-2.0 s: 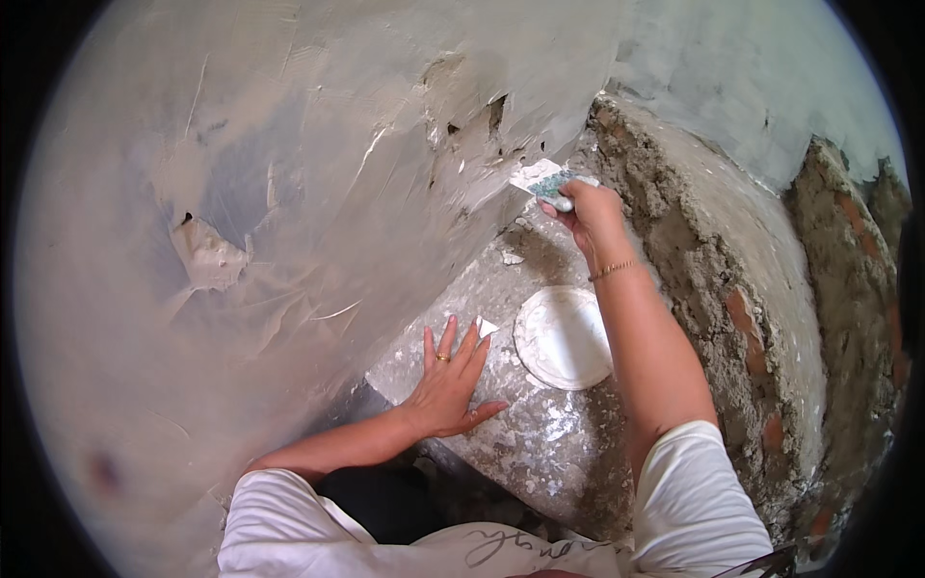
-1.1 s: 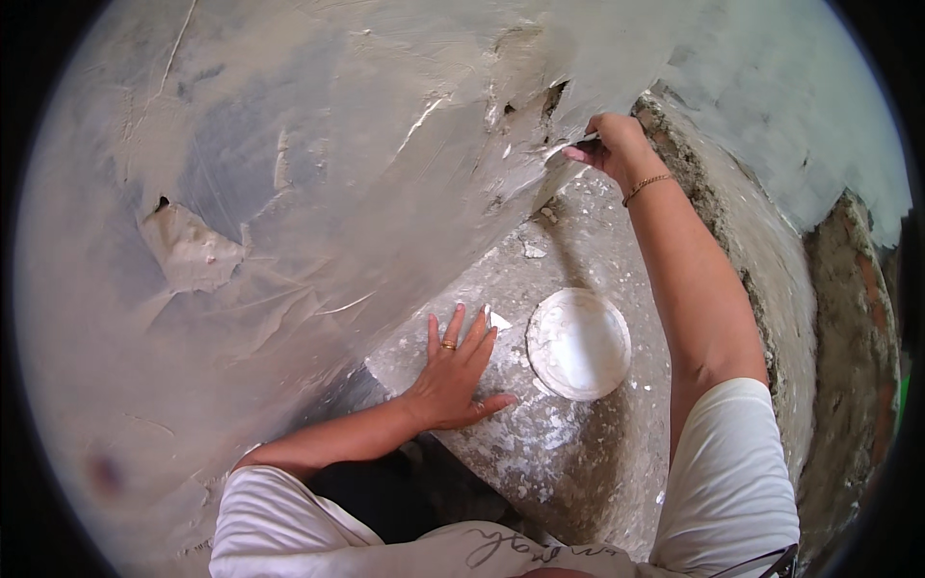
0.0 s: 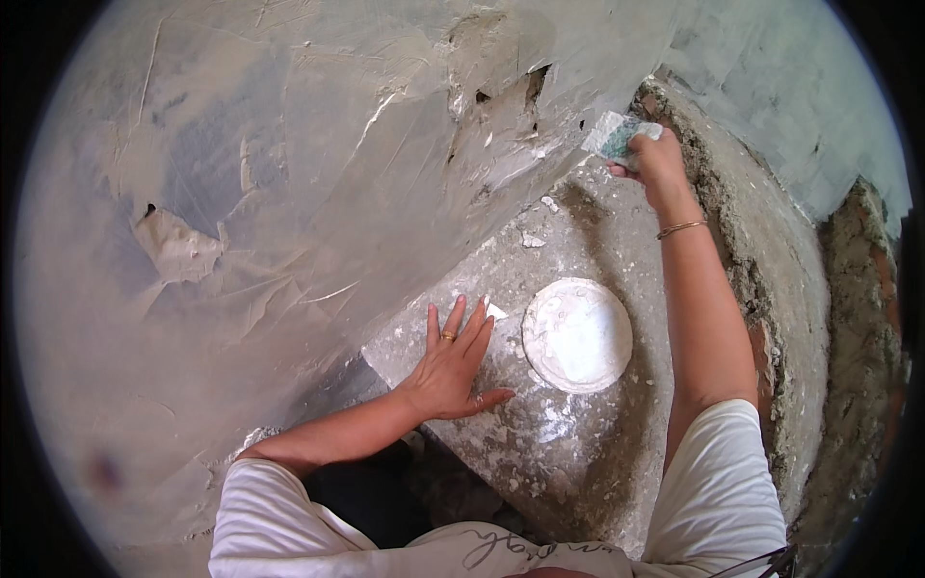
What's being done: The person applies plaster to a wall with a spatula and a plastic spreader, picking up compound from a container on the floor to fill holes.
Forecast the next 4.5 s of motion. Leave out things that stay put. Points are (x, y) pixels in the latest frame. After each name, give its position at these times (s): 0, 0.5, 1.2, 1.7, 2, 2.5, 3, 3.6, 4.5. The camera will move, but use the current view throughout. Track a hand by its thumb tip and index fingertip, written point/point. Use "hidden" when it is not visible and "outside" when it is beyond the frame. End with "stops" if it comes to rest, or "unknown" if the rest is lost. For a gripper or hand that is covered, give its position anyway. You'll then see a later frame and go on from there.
plaster-stained teal spreader: (619, 139) (533, 153) (609, 128) (585, 149) (507, 167) (597, 158) (571, 181) (527, 146) (512, 172)
right hand: (633, 139)/(630, 137) (526, 173)/(537, 141) (608, 137)/(610, 123) (586, 164)/(583, 151) (501, 197)/(504, 158) (597, 168)/(595, 152) (575, 194)/(575, 178) (541, 173)/(553, 131) (505, 212)/(509, 179)

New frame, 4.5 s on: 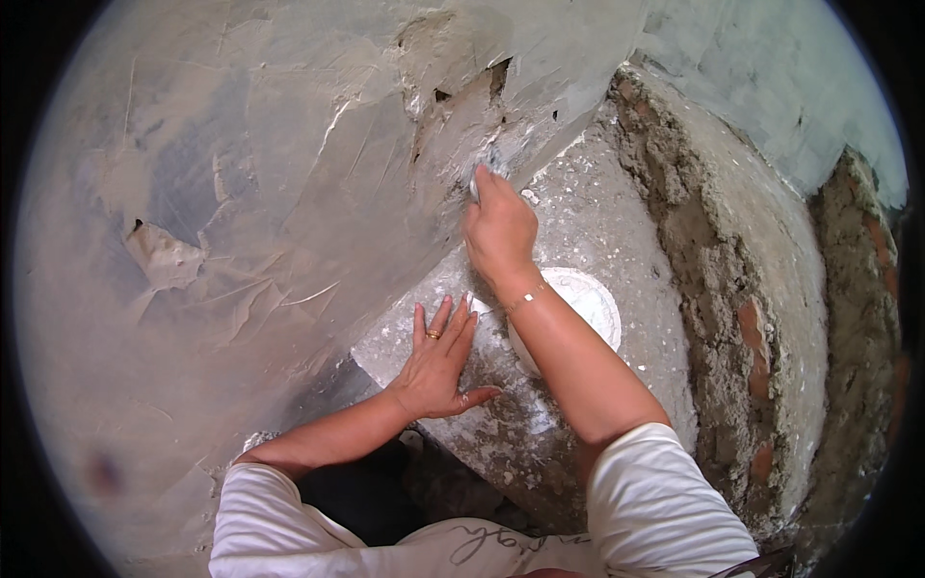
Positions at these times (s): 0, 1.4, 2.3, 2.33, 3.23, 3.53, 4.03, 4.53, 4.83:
plaster-stained teal spreader: (486, 168) (535, 133) (447, 183) (456, 199) (564, 160) (516, 167) (458, 199) (453, 201) (441, 251)
right hand: (481, 208)/(484, 174) (546, 149)/(545, 132) (462, 228)/(454, 184) (471, 229)/(465, 185) (564, 173)/(566, 175) (516, 183)/(515, 173) (450, 231)/(457, 196) (449, 231)/(460, 193) (447, 276)/(453, 240)

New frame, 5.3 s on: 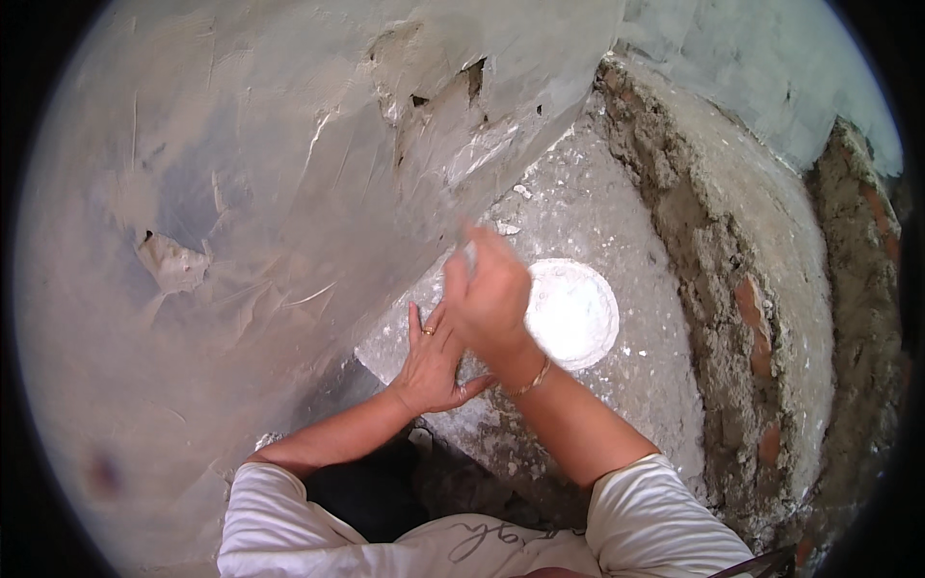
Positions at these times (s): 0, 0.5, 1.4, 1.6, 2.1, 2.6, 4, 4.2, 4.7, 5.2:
plaster-stained teal spreader: (467, 249) (477, 226) (484, 205) (435, 249) (626, 338) (681, 396) (690, 401) (698, 402) (694, 399) (644, 367)
left hand: (487, 384)/(474, 321) (491, 381)/(472, 315) (486, 365)/(446, 298) (473, 362)/(436, 298) (476, 355)/(451, 301) (483, 342)/(469, 313) (465, 330)/(457, 315) (420, 371)/(414, 357) (424, 404)/(429, 368) (537, 365)/(514, 253)
right hand: (455, 255)/(459, 218) (480, 251)/(478, 232) (484, 208)/(487, 195) (440, 256)/(443, 250) (643, 338)/(637, 331) (694, 403)/(692, 391) (702, 411)/(702, 397) (707, 414)/(707, 401) (706, 411)/(705, 397) (660, 362)/(659, 347)

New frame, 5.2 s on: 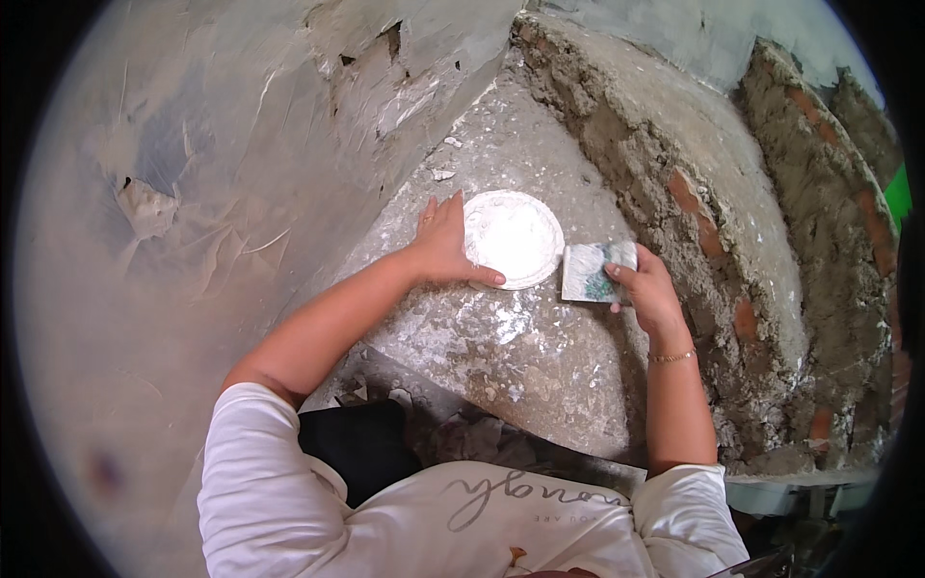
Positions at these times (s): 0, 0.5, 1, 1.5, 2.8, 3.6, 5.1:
plaster-stained teal spreader: (597, 273) (519, 185) (518, 199) (522, 196) (476, 202) (482, 225) (497, 258)
left hand: (493, 290)/(451, 192) (498, 292)/(455, 186) (486, 262)/(432, 190) (497, 287)/(440, 196) (499, 289)/(437, 195) stops
right hand: (611, 264)/(608, 253) (532, 190)/(529, 182) (535, 207)/(523, 198) (538, 203)/(528, 198) (488, 205)/(491, 202) (495, 228)/(493, 222) (508, 263)/(503, 258)

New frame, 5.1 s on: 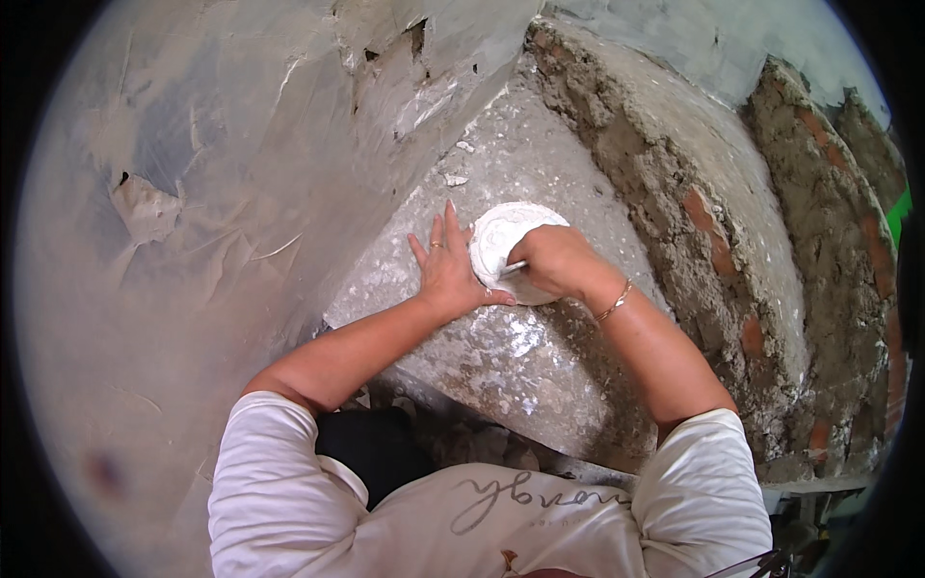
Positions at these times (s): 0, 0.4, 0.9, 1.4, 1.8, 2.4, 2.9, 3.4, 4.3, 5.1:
plaster-stained teal spreader: (512, 269) (491, 265) (500, 217) (500, 217) (537, 227) (519, 236) (513, 264) (589, 249) (587, 264) (550, 281)
right hand: (523, 275)/(517, 269) (506, 269)/(498, 263) (511, 228)/(513, 228) (512, 223)/(510, 219) (543, 239)/(537, 229) (531, 244)/(533, 235) (535, 266)/(533, 259) (591, 239)/(606, 227) (594, 260)/(610, 243) (564, 283)/(592, 267)

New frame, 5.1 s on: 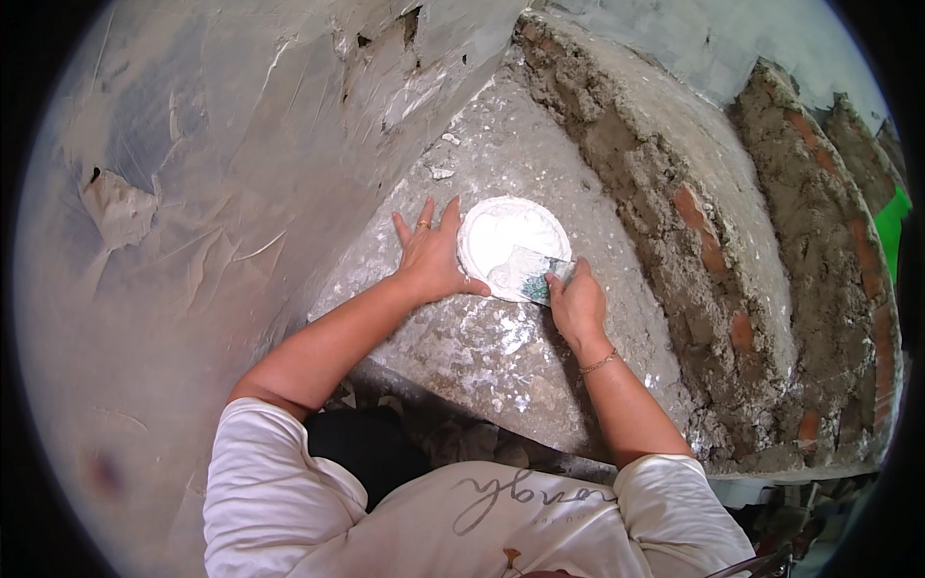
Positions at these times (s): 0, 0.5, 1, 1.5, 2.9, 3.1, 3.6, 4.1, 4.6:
plaster-stained teal spreader: (538, 276) (542, 273) (546, 242) (508, 242) (514, 256) (514, 254) (520, 247) (543, 245) (536, 187)
right hand: (552, 278)/(580, 262) (551, 278)/(571, 259) (563, 236)/(571, 209) (529, 237)/(521, 209) (523, 243)/(509, 221) (515, 241)/(501, 221) (527, 223)/(518, 209) (553, 228)/(543, 229) (555, 184)/(546, 186)

